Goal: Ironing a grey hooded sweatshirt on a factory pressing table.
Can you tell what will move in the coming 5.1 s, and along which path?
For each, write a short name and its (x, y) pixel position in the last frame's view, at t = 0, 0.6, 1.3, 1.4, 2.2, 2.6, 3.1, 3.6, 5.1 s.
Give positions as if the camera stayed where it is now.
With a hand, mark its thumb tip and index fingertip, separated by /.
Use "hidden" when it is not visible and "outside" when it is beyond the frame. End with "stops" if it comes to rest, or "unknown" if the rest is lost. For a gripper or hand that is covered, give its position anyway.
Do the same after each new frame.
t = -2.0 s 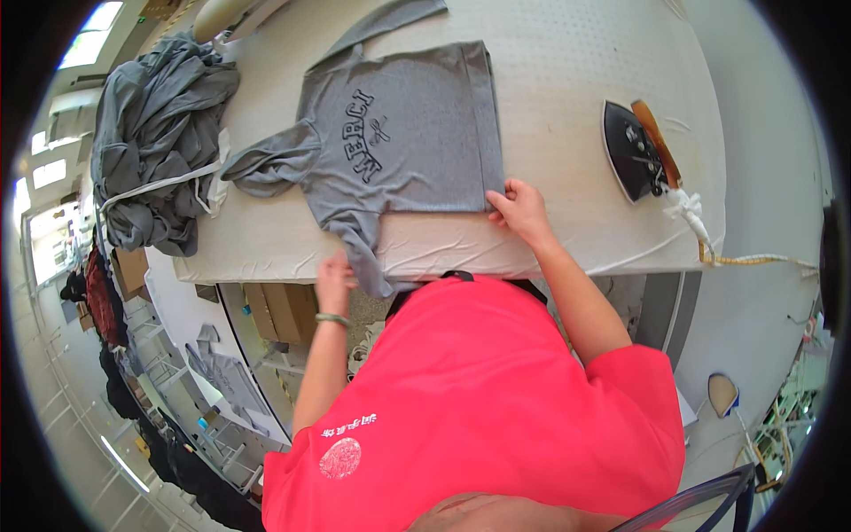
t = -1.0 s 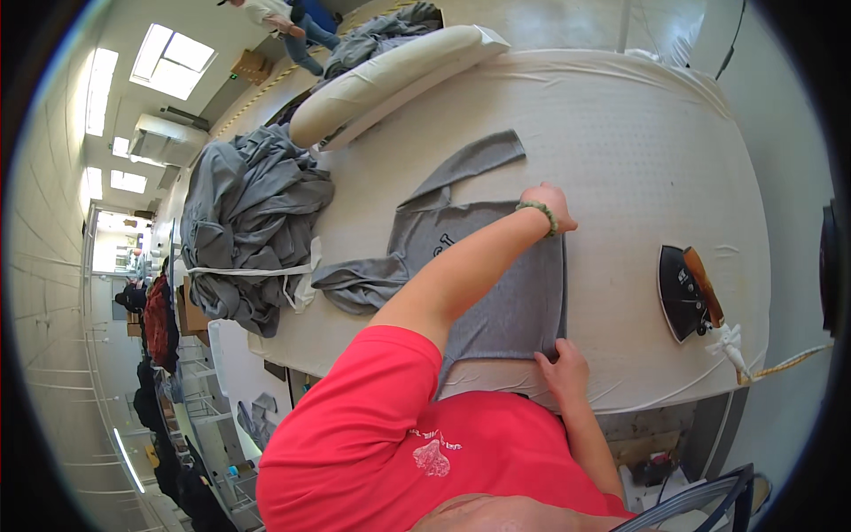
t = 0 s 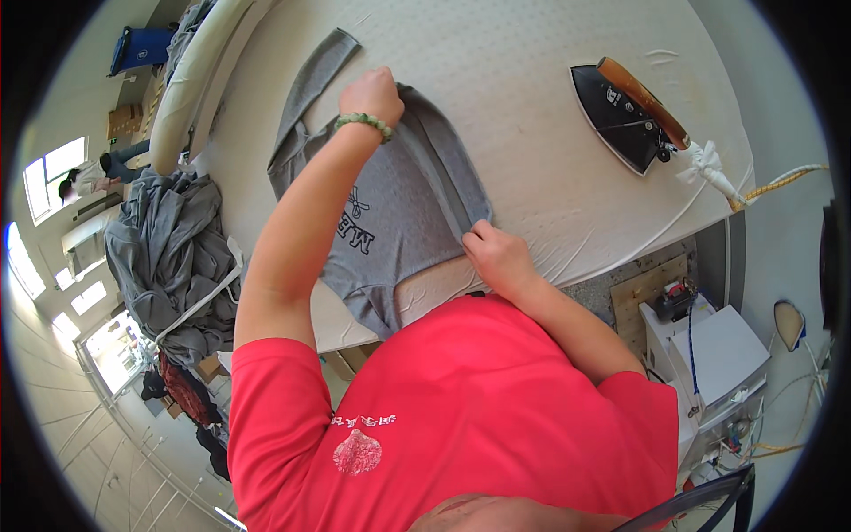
grey MERCI hoodie: (375, 199) (360, 203) (359, 199) (356, 200) (358, 199) (360, 200) (344, 193) (354, 200) (341, 192)
left hand: (390, 95)/(383, 87) (370, 55)/(372, 62) (380, 78)/(381, 70) (387, 78)/(387, 70) (404, 73)/(398, 70) (408, 67)/(399, 66) (414, 101)/(407, 86) (449, 117)/(418, 85) (392, 122)/(370, 95)
right hand: (470, 245)/(475, 247) (470, 260)/(482, 252) (420, 79)/(435, 80) (414, 80)/(428, 83) (437, 161)/(445, 155) (476, 235)/(477, 234) (480, 211)/(491, 209) (445, 95)/(442, 109) (424, 92)/(417, 62)

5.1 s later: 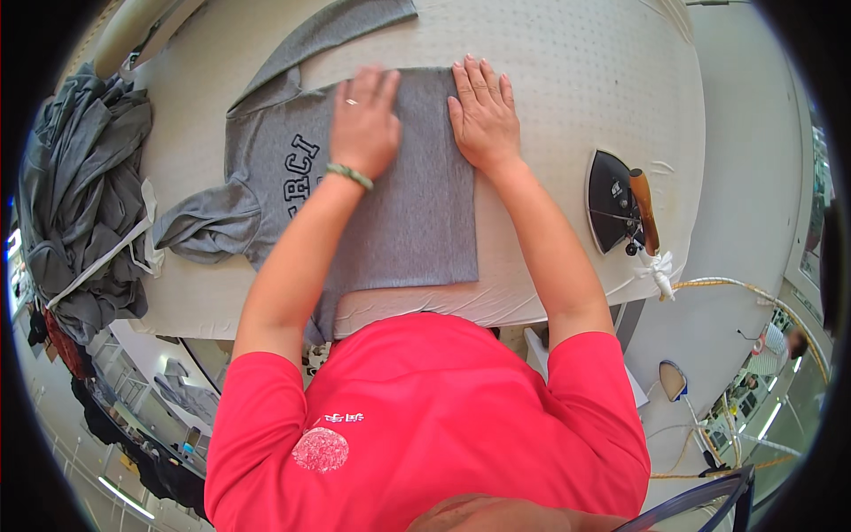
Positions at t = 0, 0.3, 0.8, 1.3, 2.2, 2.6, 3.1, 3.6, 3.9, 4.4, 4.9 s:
grey MERCI hoodie: (315, 173) (333, 185) (336, 202) (336, 202) (331, 204) (330, 216) (327, 205) (303, 243) (260, 258) (275, 267) (264, 243)
left hand: (397, 111)/(390, 72) (454, 137)/(458, 97) (466, 268)/(471, 228) (458, 291)/(466, 262) (447, 257)/(452, 234) (455, 288)/(460, 274) (341, 314)/(331, 304) (291, 273)/(293, 277) (289, 284)/(290, 289) (290, 287)/(282, 281) (289, 290)/(282, 281)
right hand: (451, 98)/(460, 64) (473, 108)/(476, 78) (505, 342)/(490, 340) (546, 494)/(523, 487) (457, 253)/(466, 239) (464, 251)/(468, 227) (442, 263)/(426, 240) (240, 231)/(232, 228) (253, 235)/(253, 232) (258, 244)/(252, 244) (361, 297)/(350, 286)

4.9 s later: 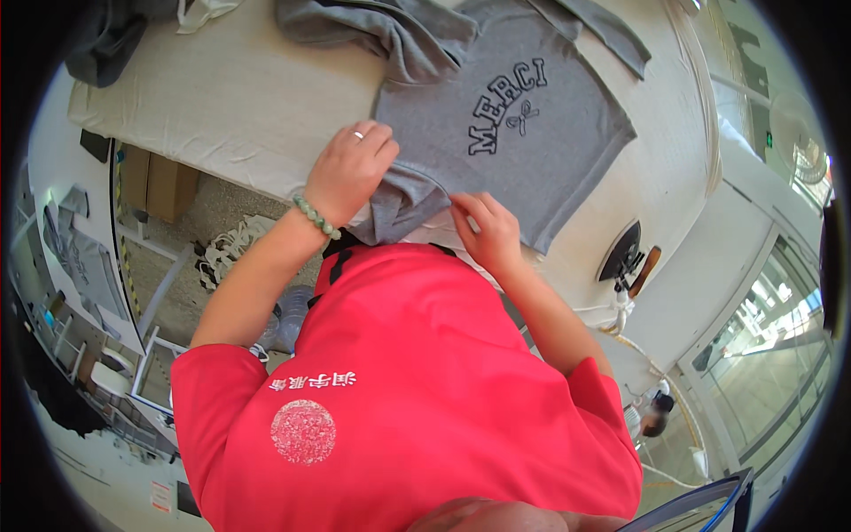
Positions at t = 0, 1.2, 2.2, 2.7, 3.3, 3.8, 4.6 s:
grey MERCI hoodie: (521, 118) (539, 120) (549, 101) (546, 104) (551, 108) (541, 113) (552, 107)
left hand: (384, 162)/(391, 147) (399, 161)/(388, 158) (454, 25)/(434, 24) (451, 19)/(446, 8) (426, 10)/outside outside outside
right hand: (458, 216)/(457, 200) (440, 185)/(442, 175) outside outside outside (612, 20)/(613, 4) (499, 27)/(528, 6)

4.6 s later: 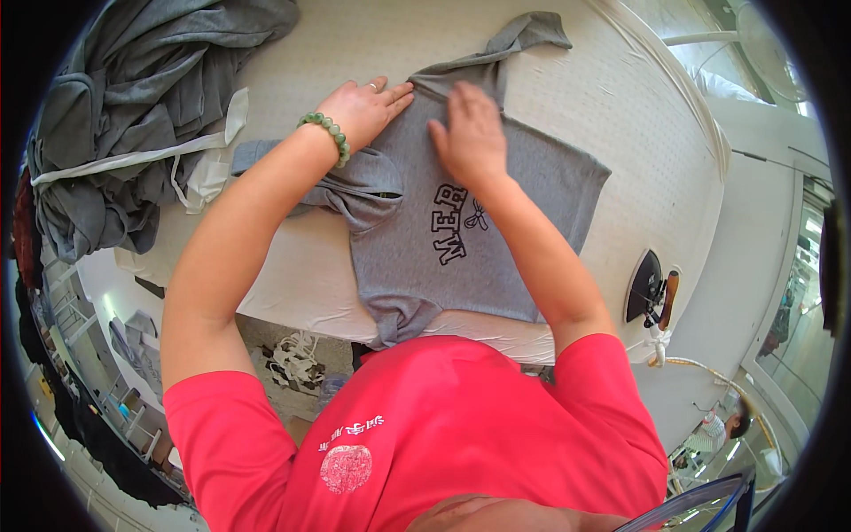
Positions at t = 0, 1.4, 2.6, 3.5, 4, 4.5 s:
black steam iron with wooden handle: (652, 287) (652, 287) (422, 114) (488, 174) (492, 183) (492, 181)
left hand: (364, 128)/(408, 93) (356, 134)/(405, 93) (363, 149)/(373, 138) (378, 213)/(370, 208) (395, 196)/(380, 163) (366, 212)/(358, 194)
right hand: (428, 133)/(445, 98) (516, 243)/(527, 203) (429, 95)/(457, 88) (510, 163)/(530, 154) (516, 174)/(534, 161) (519, 178)/(536, 159)

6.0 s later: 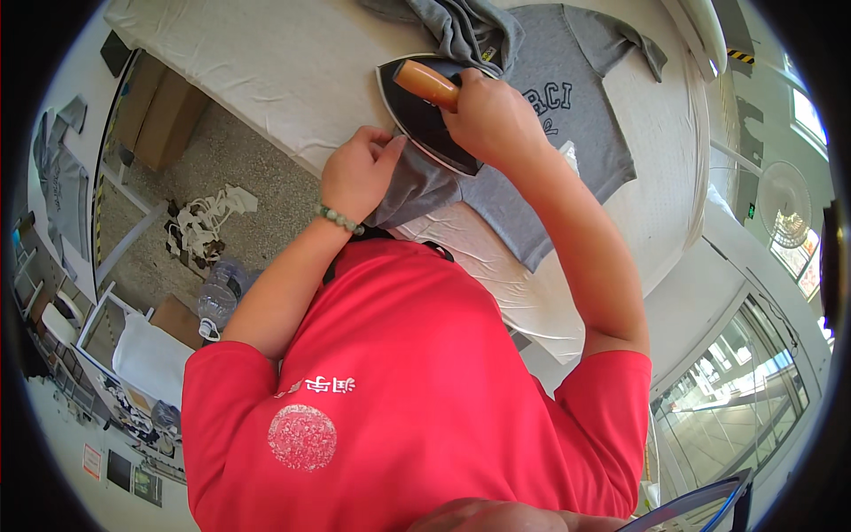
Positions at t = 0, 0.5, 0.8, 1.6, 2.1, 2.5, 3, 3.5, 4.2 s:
grey MERCI hoodie: (548, 126) (545, 107) (542, 133) (544, 133) (544, 133) (532, 120) (527, 115) stops
black steam iron with wooden handle: (431, 109) (416, 115) (475, 170) (579, 275) (584, 275) (601, 297) stops
left hand: (400, 140)/(384, 146) (379, 203)/(370, 207) (367, 191)/(356, 193) (456, 193)/(467, 175) (499, 271)/(520, 257) (506, 270)/(520, 261) (532, 234)/(552, 224) (530, 239)/(547, 222) (516, 259)/(536, 244)
right hand: (449, 104)/(468, 95) (411, 117)/(431, 102) (489, 174)/(498, 159) (591, 277)/(594, 272) (598, 272)/(605, 270) (534, 236)/(540, 235) (541, 230)/(543, 227) (526, 238)/(525, 236) (569, 266)/(591, 257)

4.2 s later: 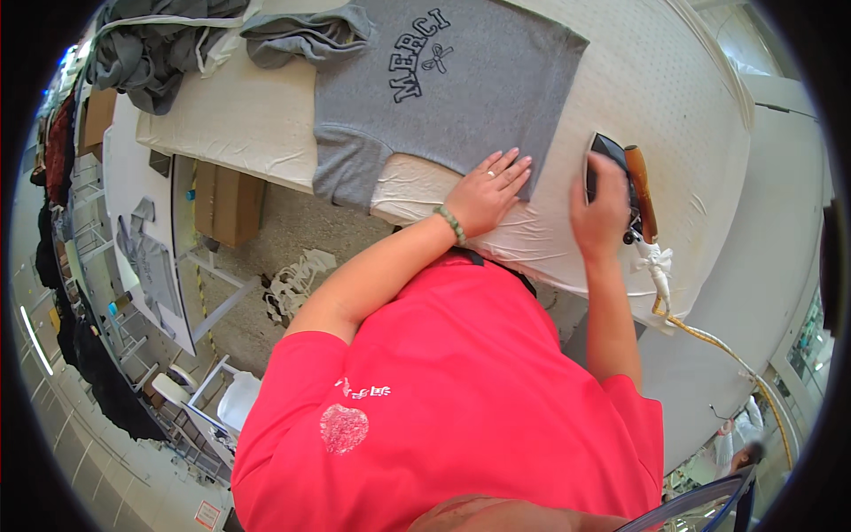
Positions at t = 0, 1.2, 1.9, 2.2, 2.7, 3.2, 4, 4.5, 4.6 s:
grey MERCI hoodie: (437, 59) (437, 59) (437, 59) (437, 59) (437, 59) (439, 91) (438, 86) (433, 70) (433, 70)
black steam iron with wooden handle: (622, 184) (530, 203) (524, 188) (532, 139) (547, 26) (493, 29) (501, 2) (618, 100) (618, 111)
left hand: (513, 198)/(525, 172) (444, 190)/(456, 170) (496, 111)/(521, 91) (536, 56)/(554, 38) (452, 18)/outside outside outside (549, 84)/(570, 52) (562, 86)/(577, 52)
right hand: (572, 176)/(590, 152) (541, 211)/(552, 192) (524, 220)/(542, 189) (540, 166)/(553, 136) (565, 38)/(572, 29) (506, 57)/(518, 31) (517, 13)/(535, 7) (632, 100)/(642, 119) (632, 110)/(639, 130)

